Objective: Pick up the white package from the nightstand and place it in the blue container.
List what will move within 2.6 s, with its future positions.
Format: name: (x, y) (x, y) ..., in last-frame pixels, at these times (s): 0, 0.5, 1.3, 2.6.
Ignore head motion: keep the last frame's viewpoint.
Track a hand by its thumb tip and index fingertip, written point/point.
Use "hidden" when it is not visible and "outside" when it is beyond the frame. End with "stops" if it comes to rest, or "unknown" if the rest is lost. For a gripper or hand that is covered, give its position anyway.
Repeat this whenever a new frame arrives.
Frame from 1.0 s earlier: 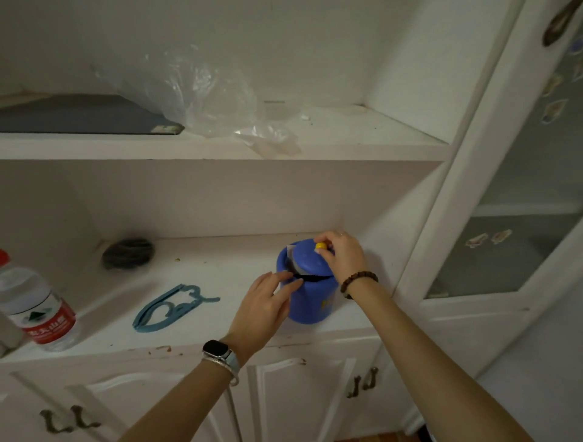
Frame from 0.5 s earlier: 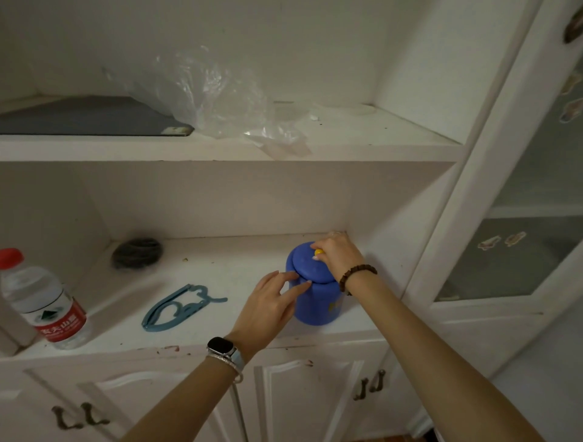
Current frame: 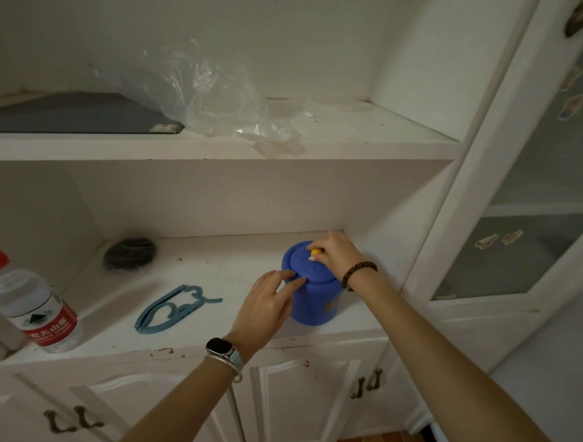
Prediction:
blue container lid with yellow knob: (311, 261) (311, 261) (317, 256) (325, 231)
blue cylindrical container: (314, 297) (314, 297) (315, 288) (323, 261)
left hand: (290, 295)/(301, 277) (292, 295)/(301, 275) (297, 288)/(302, 266) (301, 269)/(291, 251)
right hand: (311, 257)/(309, 248) (317, 255)/(313, 246) (321, 284)/(334, 253) (346, 262)/(347, 236)

